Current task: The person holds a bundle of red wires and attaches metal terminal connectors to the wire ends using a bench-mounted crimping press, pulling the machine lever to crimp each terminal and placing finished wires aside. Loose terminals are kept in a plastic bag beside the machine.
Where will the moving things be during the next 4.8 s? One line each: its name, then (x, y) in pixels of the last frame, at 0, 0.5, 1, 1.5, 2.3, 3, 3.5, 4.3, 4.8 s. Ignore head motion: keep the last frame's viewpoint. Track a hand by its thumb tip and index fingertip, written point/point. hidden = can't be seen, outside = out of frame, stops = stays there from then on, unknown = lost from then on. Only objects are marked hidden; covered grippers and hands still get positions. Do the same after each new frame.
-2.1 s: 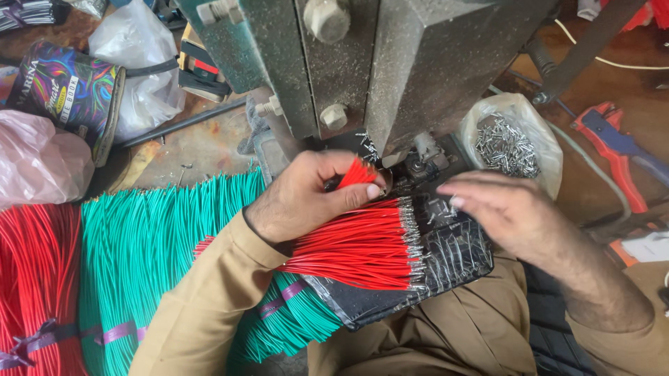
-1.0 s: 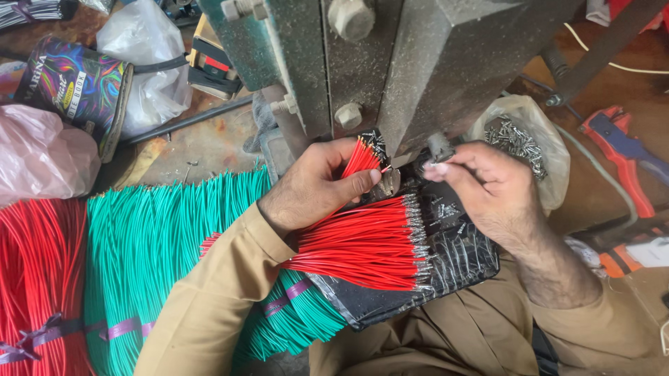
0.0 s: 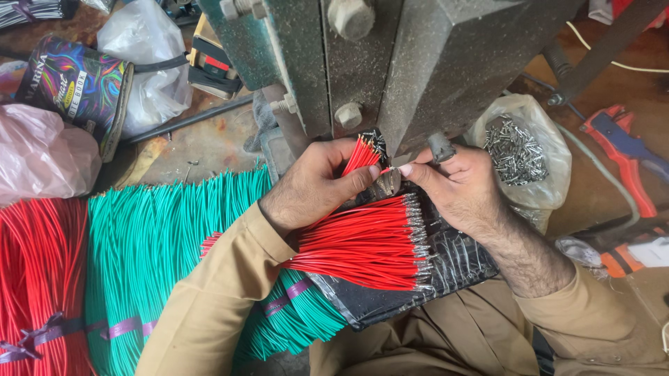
bundle of red wires: (360, 160) (362, 170) (356, 168) (354, 168) (359, 166) (352, 168) (357, 173) (356, 175) (354, 166)
single red wire: (386, 171) (393, 193) (380, 206) hidden hidden hidden hidden hidden hidden
single red wire: hidden hidden hidden hidden hidden (381, 176) (388, 190) hidden hidden
left hand: (377, 175)/(378, 177) (381, 191)/(381, 183) (380, 186)/(378, 183) (371, 180)/(375, 176) (378, 184)/(374, 185) (370, 182)/(372, 180) (379, 192)/(375, 188) (379, 205)/(378, 186) (364, 190)/(376, 178)
right hand: (409, 171)/(410, 172) (425, 191)/(419, 181) (454, 186)/(452, 178) (405, 176)/(403, 176) (443, 213)/(437, 204) (406, 175)/(407, 176) (426, 196)/(418, 185) (444, 176)/(435, 170) (409, 173)/(409, 172)

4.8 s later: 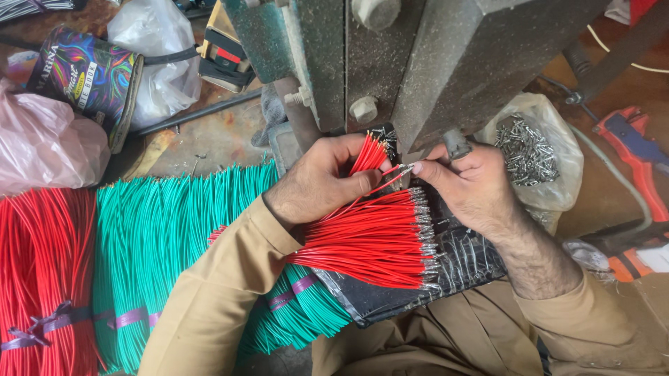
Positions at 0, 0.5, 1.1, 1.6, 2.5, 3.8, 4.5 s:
left hand: (375, 181)/(388, 170) (373, 181)/(387, 168) (383, 192)/(383, 180) (387, 177)/(387, 172) stops
right hand: (421, 166)/(421, 166) (418, 166)/(421, 170) (445, 189)/(436, 180) (446, 173)/(439, 167) (417, 166)/(419, 169) (419, 169)/(418, 165) (419, 176)/(418, 172)

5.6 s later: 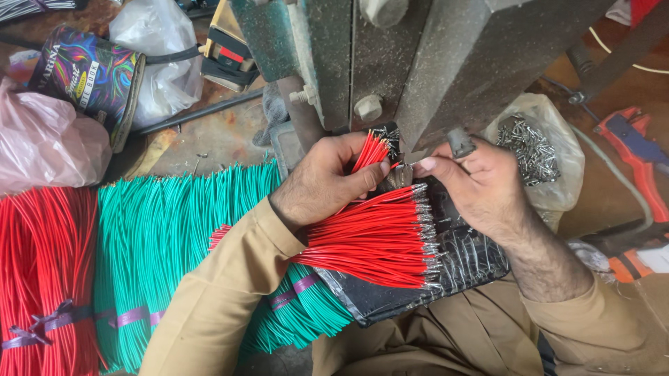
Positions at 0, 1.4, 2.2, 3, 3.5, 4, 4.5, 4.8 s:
bundle of red wires: (370, 156) (379, 162) (369, 158) (372, 157) (378, 160) (368, 156) (370, 157) (374, 169)
left hand: (386, 170)/(387, 171) (394, 177)/(395, 176) (386, 175)/(387, 174) (388, 173)/(389, 171) (394, 178)/(393, 176) (385, 171)/(385, 171) (385, 173)/(385, 172) (393, 196)/(388, 182)
right hand: (428, 164)/(422, 163) (465, 218)/(462, 209) (446, 166)/(439, 159) (420, 170)/(418, 168) (456, 216)/(450, 206) (426, 167)/(422, 164) (420, 166)/(428, 174) (455, 200)/(447, 190)

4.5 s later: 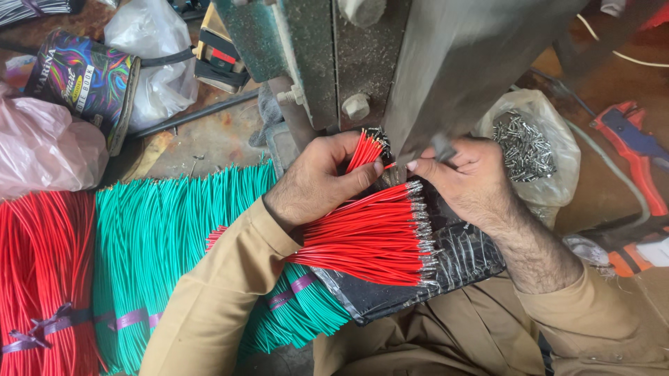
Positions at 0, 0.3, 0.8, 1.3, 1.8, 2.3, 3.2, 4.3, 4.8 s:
left hand: (379, 171)/(379, 170) (387, 194)/(382, 180) (385, 178)/(386, 174) (375, 171)/(378, 170) (376, 172)/(376, 172) (377, 189)/(382, 174) (383, 169)/(384, 166) (373, 161)/(378, 159) (377, 164)/(376, 167)
right hand: (415, 164)/(423, 172) (450, 196)/(441, 186) (463, 188)/(455, 181) (412, 161)/(410, 161) (413, 164)/(415, 164) (502, 161)/(497, 144) (475, 204)/(463, 196) (415, 154)/(412, 152) (412, 161)/(411, 163)

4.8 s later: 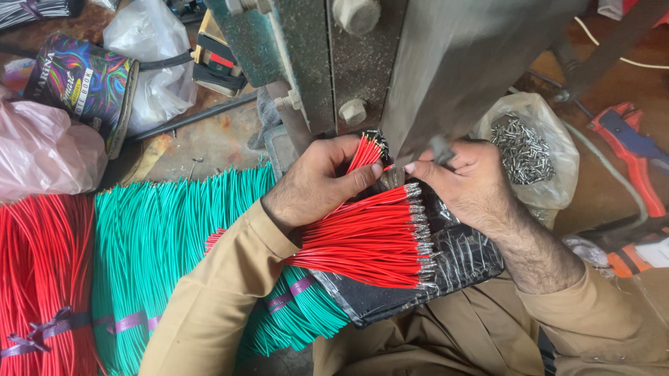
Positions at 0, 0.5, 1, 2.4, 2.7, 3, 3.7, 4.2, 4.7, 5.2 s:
bundle of red wires: (364, 157) (370, 161) (362, 157) (367, 165) (374, 162) (359, 160) (364, 161) (363, 171) (366, 163) (354, 160)
left hand: (380, 171)/(379, 173) (385, 177)/(385, 178) (379, 174)/(381, 171) (382, 184)/(383, 179) (386, 179)/(389, 175) (378, 178)/(378, 172) (376, 176)/(378, 179) (380, 195)/(380, 184) (380, 182)/(380, 179) (370, 177)/(371, 172)
right hand: (414, 168)/(414, 169) (461, 189)/(456, 180) (457, 167)/(451, 163) (503, 236)/(486, 223) (485, 234)/(484, 223) (462, 189)/(458, 175) (411, 170)/(411, 169) (443, 188)/(433, 176) (473, 196)/(469, 189) (450, 168)/(444, 162)

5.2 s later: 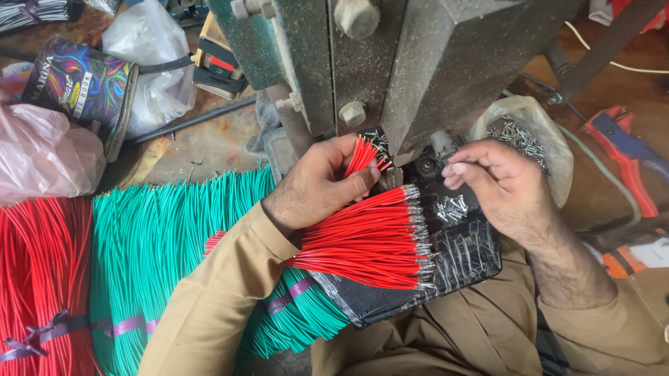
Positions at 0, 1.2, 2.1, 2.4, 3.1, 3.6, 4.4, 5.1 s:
bundle of red wires: (361, 159) (367, 171) (361, 166) (360, 166) (360, 163) (362, 164) (371, 167) (362, 162)
left hand: (377, 176)/(377, 171) (384, 193)/(381, 185) (377, 185)/(379, 178) (376, 186)/(379, 177) (374, 177)/(378, 177) (374, 180)/(377, 178) (381, 184)/(378, 184) (374, 180)/(375, 177)
right hand: (455, 167)/(449, 161) (430, 192)/(424, 183) (467, 197)/(457, 178) (461, 192)/(455, 181) (411, 171)/(406, 170) (410, 173)/(411, 172) (462, 202)/(464, 191) (412, 171)/(411, 171)

